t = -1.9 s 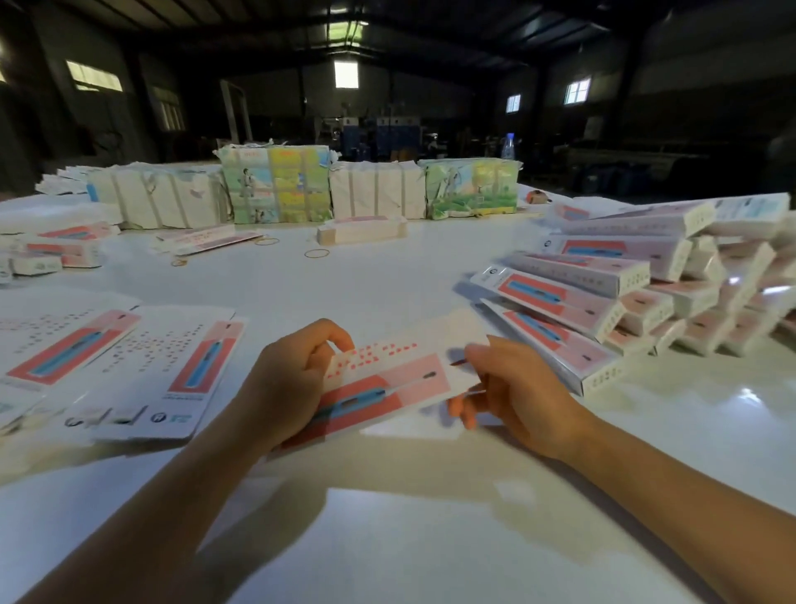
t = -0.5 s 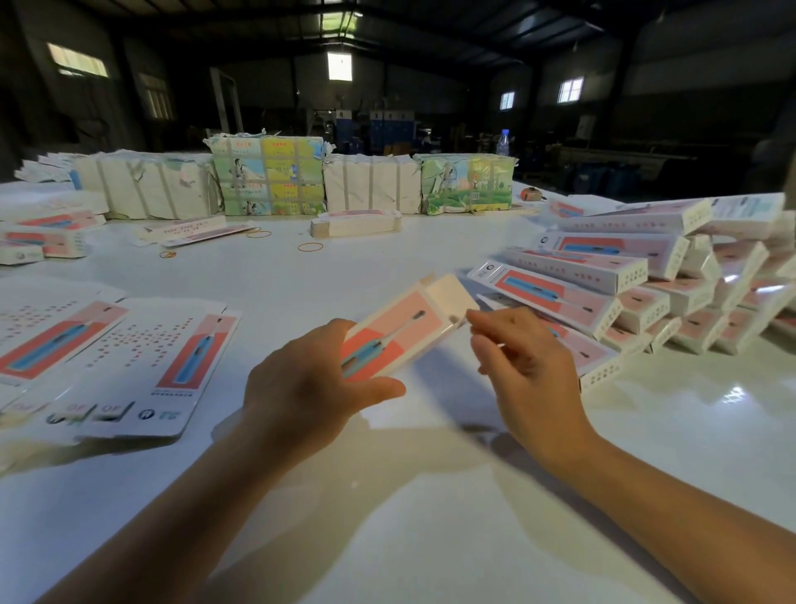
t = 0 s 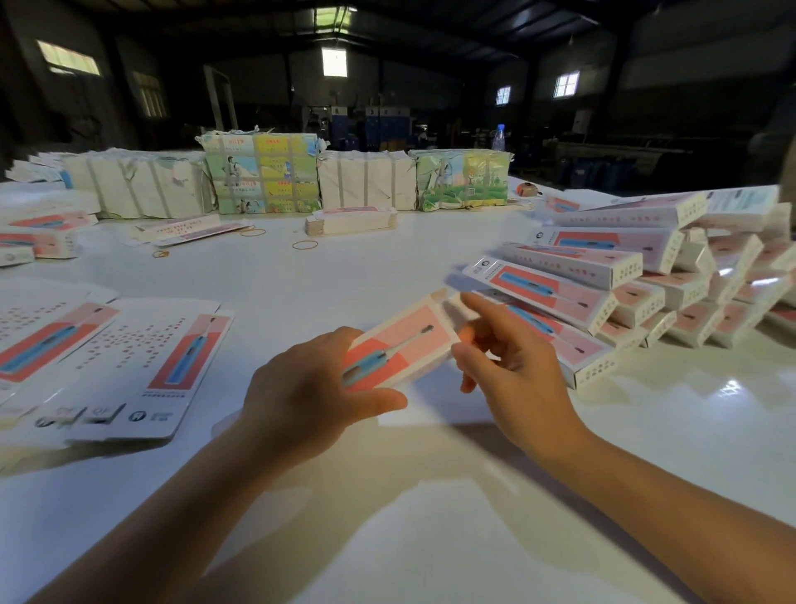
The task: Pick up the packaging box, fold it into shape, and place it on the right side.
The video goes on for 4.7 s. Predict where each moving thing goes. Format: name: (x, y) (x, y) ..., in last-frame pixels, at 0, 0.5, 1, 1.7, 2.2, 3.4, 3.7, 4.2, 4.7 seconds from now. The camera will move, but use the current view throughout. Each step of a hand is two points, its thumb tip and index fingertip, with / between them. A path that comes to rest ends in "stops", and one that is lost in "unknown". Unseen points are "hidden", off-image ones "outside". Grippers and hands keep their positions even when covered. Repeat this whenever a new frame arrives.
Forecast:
pink and white toothbrush box: (371, 359) (381, 373) (391, 357) (373, 366) (378, 367) (381, 369) (381, 362) (450, 252) (583, 234)
left hand: (413, 390)/(375, 347) (421, 403)/(383, 341) (426, 385)/(388, 339) (419, 393)/(381, 333) (424, 392)/(390, 316) (419, 394)/(375, 333) (413, 392)/(376, 327) (403, 386)/(382, 323) (393, 421)/(395, 418)
right hand: (453, 341)/(456, 289) (447, 349)/(440, 320) (447, 336)/(426, 315) (478, 299)/(442, 314) (477, 309)/(442, 316) (453, 341)/(463, 289) (430, 357)/(455, 266) (483, 301)/(487, 259) (611, 234)/(615, 218)

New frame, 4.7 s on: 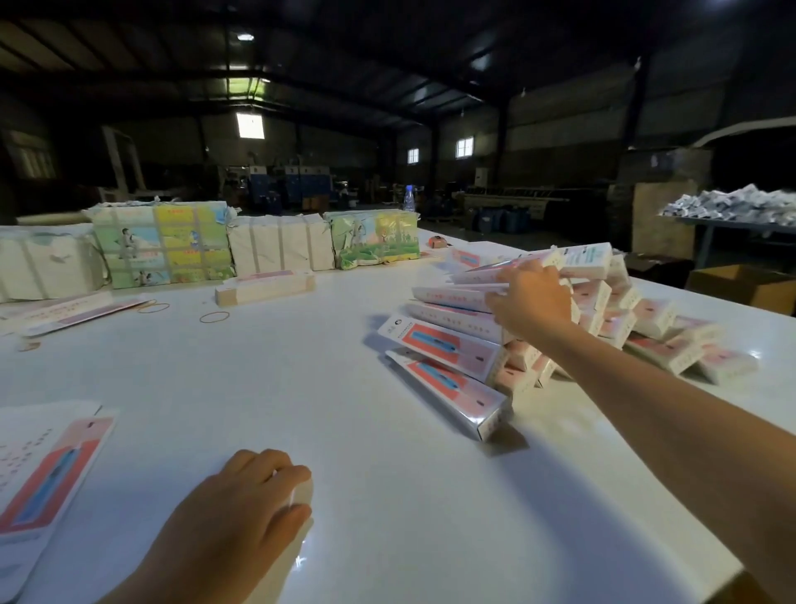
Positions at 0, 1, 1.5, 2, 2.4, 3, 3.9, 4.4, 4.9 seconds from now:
pink and white toothbrush box: outside outside outside (134, 492) (262, 494) (272, 488) (262, 443) (278, 455) (284, 465)

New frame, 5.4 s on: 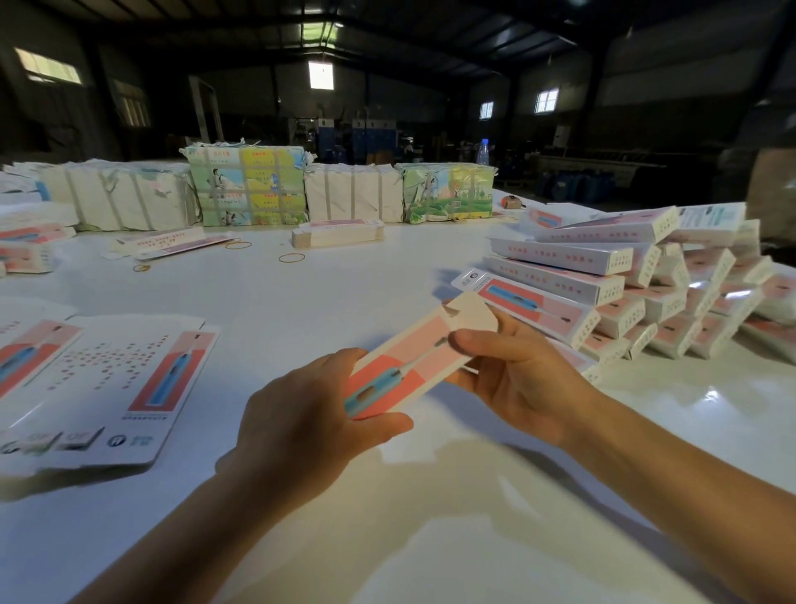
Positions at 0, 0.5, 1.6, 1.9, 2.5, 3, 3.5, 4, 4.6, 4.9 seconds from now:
pink and white toothbrush box: (373, 380) (358, 385) (366, 364) (363, 363) (464, 227) (594, 211) (564, 233) stops
pink and white toothbrush box: (17, 355) (17, 355) (17, 355) (17, 355) (17, 355) (17, 355) (17, 355) outside (76, 307) (328, 348)
left hand: (414, 417)/(381, 358) (399, 401)/(362, 336) (394, 396)/(352, 334) (395, 387)/(350, 336) (374, 420)/(371, 368) (375, 431)/(376, 430) (376, 413)/(383, 390) (35, 358)/outside (31, 286)/(12, 271) (278, 305)/(289, 320)
right hand: (452, 339)/(436, 311) (444, 325)/(423, 355) (452, 344)/(453, 292) (409, 372)/(446, 288) (494, 260)/(509, 227) (590, 210)/(602, 186) (420, 390)/(418, 395) (408, 365)/(409, 391) (420, 392)/(416, 395) (428, 332)/(412, 361)

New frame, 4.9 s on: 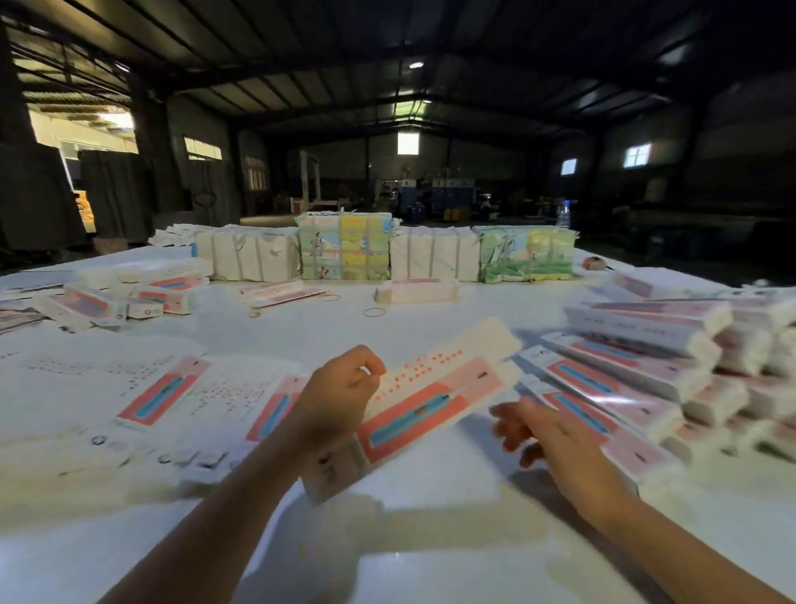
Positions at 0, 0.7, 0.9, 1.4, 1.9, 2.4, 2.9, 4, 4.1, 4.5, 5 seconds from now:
pink and white toothbrush box: (408, 405) (437, 443) (436, 441) (433, 433) (429, 433) (427, 428) (424, 433) (446, 446) (447, 451) (439, 446) (439, 449)
left hand: (373, 364)/(381, 379) (474, 508)/(452, 394) (470, 504)/(447, 400) (469, 504)/(446, 400) (459, 490)/(441, 416) (460, 479)/(442, 400) (462, 480)/(439, 408) (494, 483)/(462, 417) (494, 493)/(466, 417) (478, 475)/(451, 401) (481, 477)/(456, 400)
right hand: (506, 404)/(489, 430) (510, 414)/(490, 444) (510, 419)/(490, 425) (508, 425)/(495, 438) (521, 444)/(503, 436) (542, 397)/(530, 407) (508, 427)/(498, 441) (501, 418)/(493, 405) (509, 415)/(494, 420) (513, 399)/(480, 405) (535, 413)/(505, 375)

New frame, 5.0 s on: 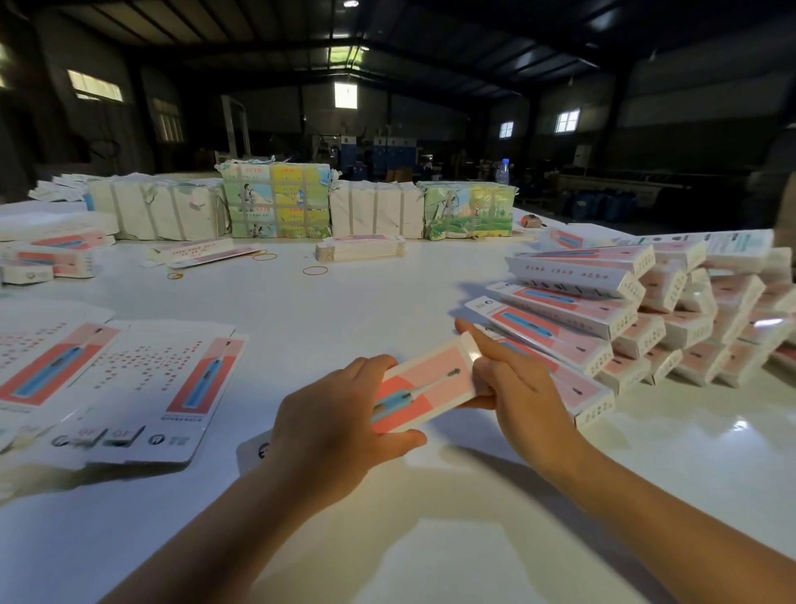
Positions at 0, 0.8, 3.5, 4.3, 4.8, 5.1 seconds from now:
pink and white toothbrush box: (386, 401) (382, 395) hidden (644, 239) stops
pink and white toothbrush box: (35, 357) (35, 357) outside (391, 421) (381, 416) (384, 421)
left hand: (428, 422)/(401, 348) (424, 415)/(392, 346) (19, 370)/outside (354, 382)/(355, 398) (440, 480)/(405, 379) (440, 504)/(407, 395)
right hand: (480, 355)/(451, 319) (413, 399)/(441, 307) (450, 423)/(440, 442) (474, 392)/(460, 396) (470, 404)/(449, 394) (462, 407)/(449, 396)

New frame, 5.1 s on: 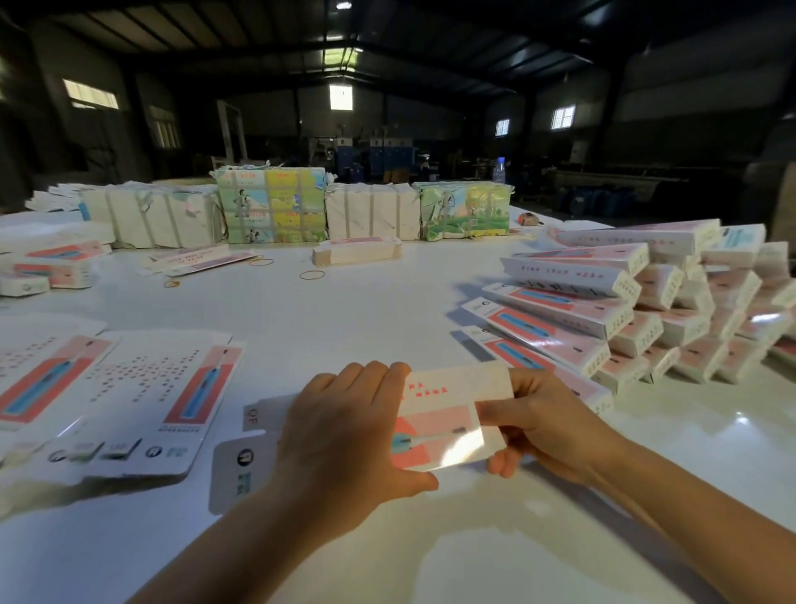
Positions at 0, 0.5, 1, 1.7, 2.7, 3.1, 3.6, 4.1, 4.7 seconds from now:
pink and white toothbrush box: (379, 430) (378, 431) (365, 402) (382, 428) (384, 427) (387, 425) (384, 428) (384, 416) (380, 418)
left hand: (438, 512)/(403, 402) (431, 506)/(401, 410) (412, 425)/(381, 370) (435, 450)/(405, 377) (440, 445)/(409, 373) (441, 447)/(413, 372) (444, 439)/(412, 364) (438, 426)/(401, 361) (424, 427)/(397, 363)
right hand: (459, 412)/(445, 402) (472, 421)/(452, 413) (498, 368)/(481, 357) (458, 403)/(449, 383) (475, 368)/(433, 391) (472, 380)/(446, 397) (462, 397)/(448, 407) (439, 405)/(457, 336) (423, 427)/(438, 337)

